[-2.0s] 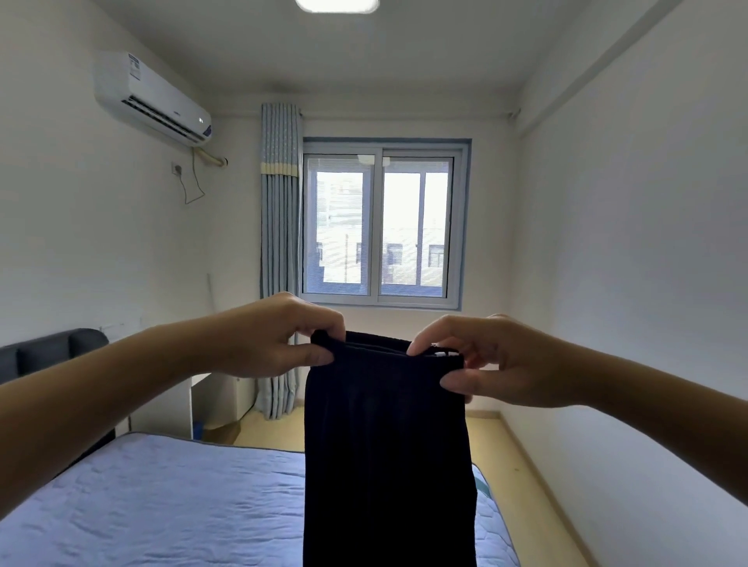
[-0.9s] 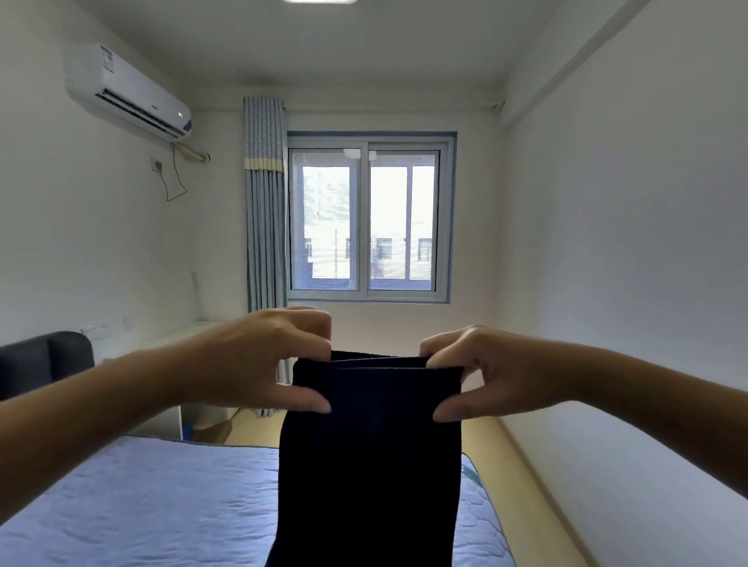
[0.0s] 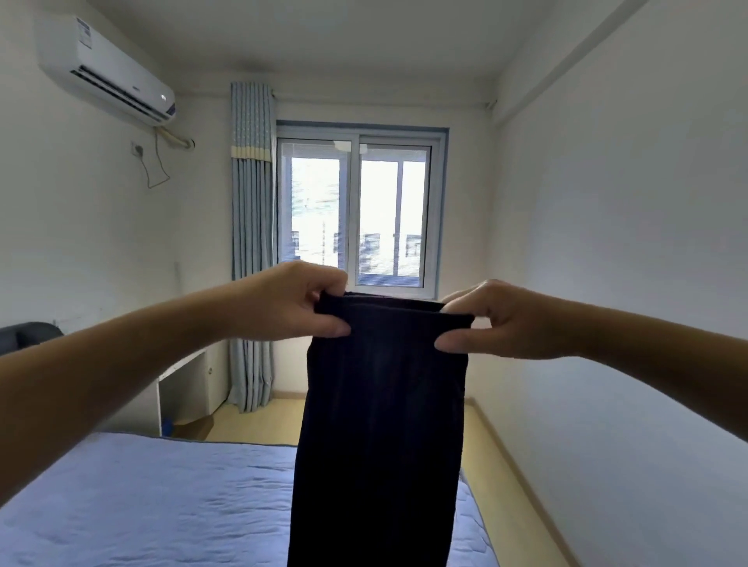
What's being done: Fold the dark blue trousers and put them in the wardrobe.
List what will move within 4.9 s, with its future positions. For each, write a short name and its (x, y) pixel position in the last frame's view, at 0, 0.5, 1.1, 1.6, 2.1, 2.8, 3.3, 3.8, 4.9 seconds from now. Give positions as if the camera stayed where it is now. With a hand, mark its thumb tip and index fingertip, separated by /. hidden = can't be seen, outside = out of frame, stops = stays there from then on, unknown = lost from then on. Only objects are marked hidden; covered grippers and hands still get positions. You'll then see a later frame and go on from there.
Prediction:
dark blue trousers with white stripes: (380, 438) (399, 387) (396, 306) (416, 386) outside outside (498, 465) (502, 417) (418, 359)
left hand: (343, 330)/(322, 316) (360, 300)/(365, 299) (388, 179)/(392, 174) (396, 343)/(395, 334) outside (437, 400)/(430, 377) (455, 296)/(471, 261) (448, 244)/(444, 228) (402, 252)/(396, 251)
right hand: (435, 336)/(431, 349) (453, 321)/(431, 314) (451, 187)/(449, 181) (454, 345)/(451, 336) outside (488, 397)/(467, 387) (534, 248)/(523, 250) (529, 242)/(534, 234) (448, 265)/(451, 258)

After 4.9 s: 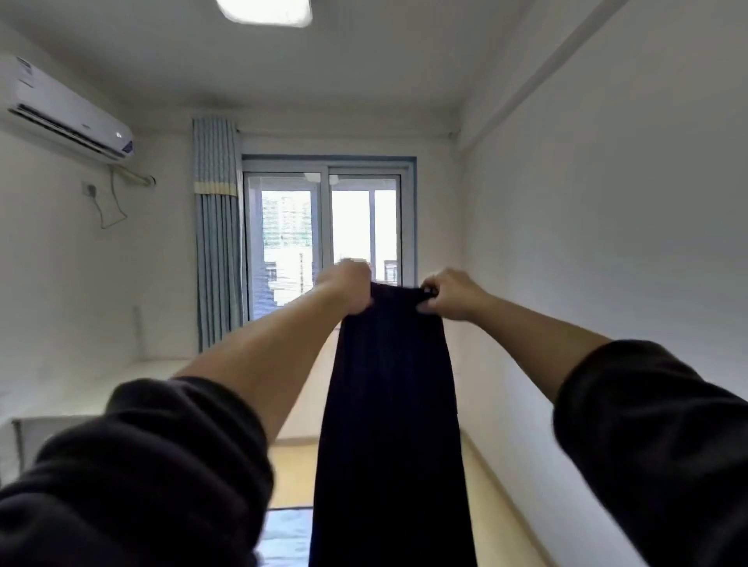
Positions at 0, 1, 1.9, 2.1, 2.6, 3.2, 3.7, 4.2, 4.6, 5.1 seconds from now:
dark blue trousers with white stripes: (392, 433) outside outside outside outside outside outside outside outside outside
left hand: (365, 300)/(358, 299) outside unknown
right hand: (420, 312)/(424, 303) outside unknown

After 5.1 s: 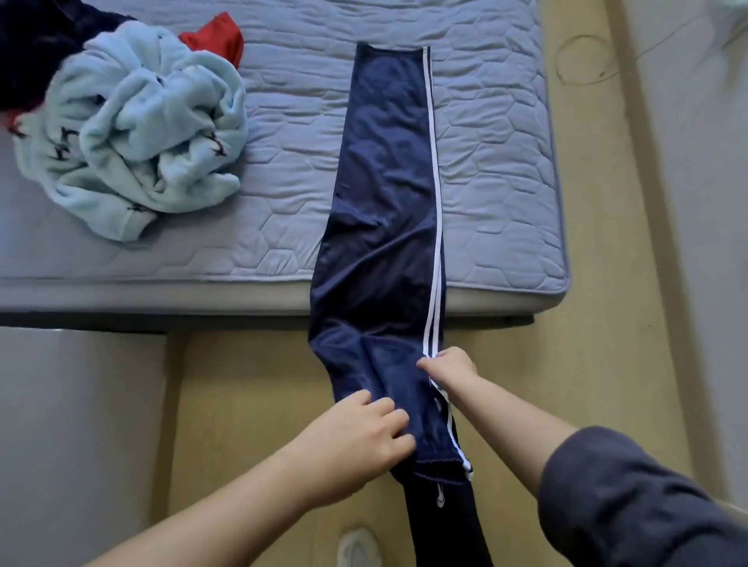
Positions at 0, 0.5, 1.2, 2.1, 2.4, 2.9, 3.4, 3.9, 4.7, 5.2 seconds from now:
dark blue trousers with white stripes: (383, 263) (374, 334) (369, 361) (376, 405) (381, 364) (419, 202) (401, 117) (387, 171) (389, 213) (401, 182)
left hand: (363, 451)/(384, 456) (348, 541)/(368, 517) outside/(346, 537) outside outside/(346, 554) (391, 276)/(380, 280) (383, 8)/(382, 25) (355, 166)/(351, 169) (343, 294)/(341, 290) (327, 213)/(343, 203)
right hand: (420, 365)/(430, 365) (436, 454)/(438, 468) (382, 507)/(371, 506) outside outside/(442, 548) (488, 272)/(481, 269) (445, 31)/(443, 44) (417, 152)/(426, 160) (435, 295)/(431, 291) (477, 211)/(458, 198)

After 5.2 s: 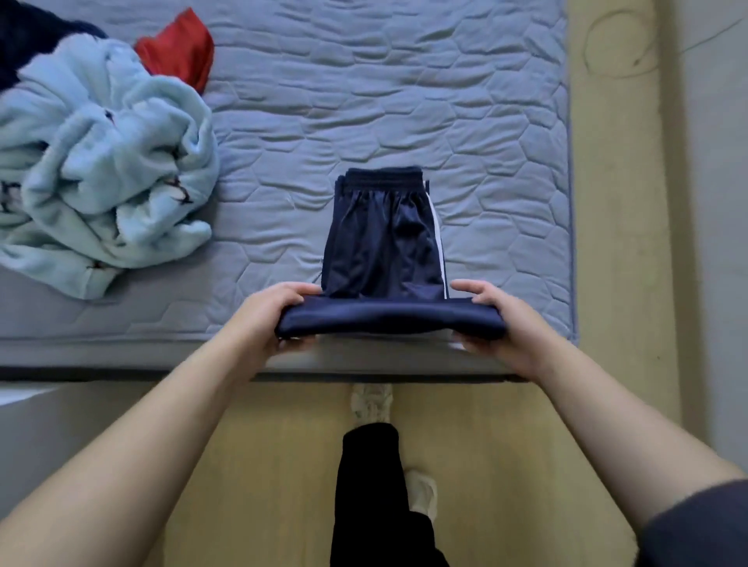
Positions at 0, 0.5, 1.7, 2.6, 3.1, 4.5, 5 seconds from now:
dark blue trousers with white stripes: (386, 263) (382, 229) (456, 483) hidden hidden hidden hidden
left hand: (299, 300)/(319, 287) (320, 199)/(301, 202) outside unknown
right hand: (472, 300)/(452, 282) (426, 213)/(445, 210) (675, 309)/(596, 319) unknown

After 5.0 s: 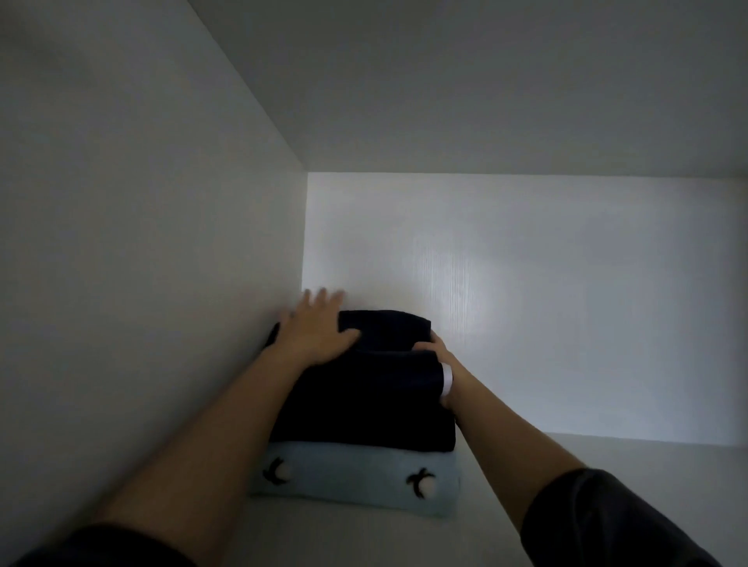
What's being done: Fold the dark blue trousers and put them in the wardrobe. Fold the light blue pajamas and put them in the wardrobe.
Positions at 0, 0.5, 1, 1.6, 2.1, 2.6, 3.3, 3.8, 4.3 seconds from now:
dark blue trousers with white stripes: (365, 354) (351, 366) (351, 366) hidden hidden hidden hidden hidden hidden
left hand: (353, 331)/(339, 290) (357, 349)/(342, 330) unknown
right hand: (410, 349)/(414, 330) (399, 357)/(396, 349) unknown

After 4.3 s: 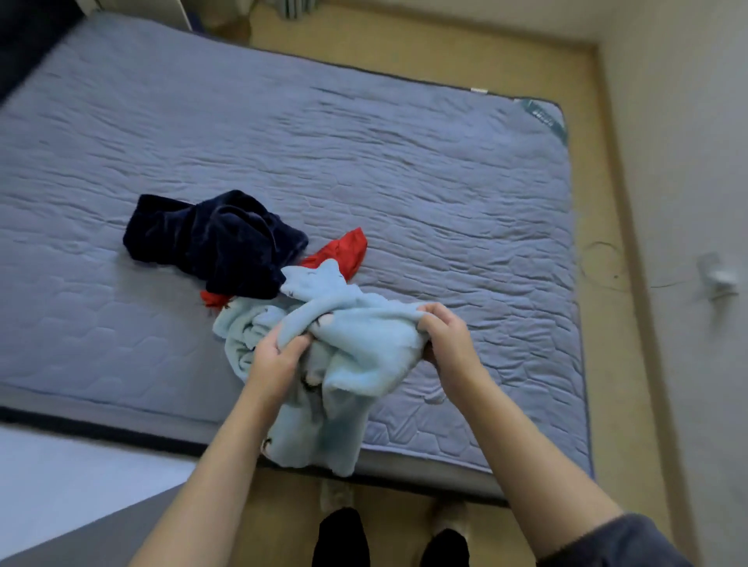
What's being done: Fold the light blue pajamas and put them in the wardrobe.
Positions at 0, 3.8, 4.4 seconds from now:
light blue fleece pajama top: (330, 357) (531, 301) hidden
right hand: (415, 325)/(412, 324) outside unknown

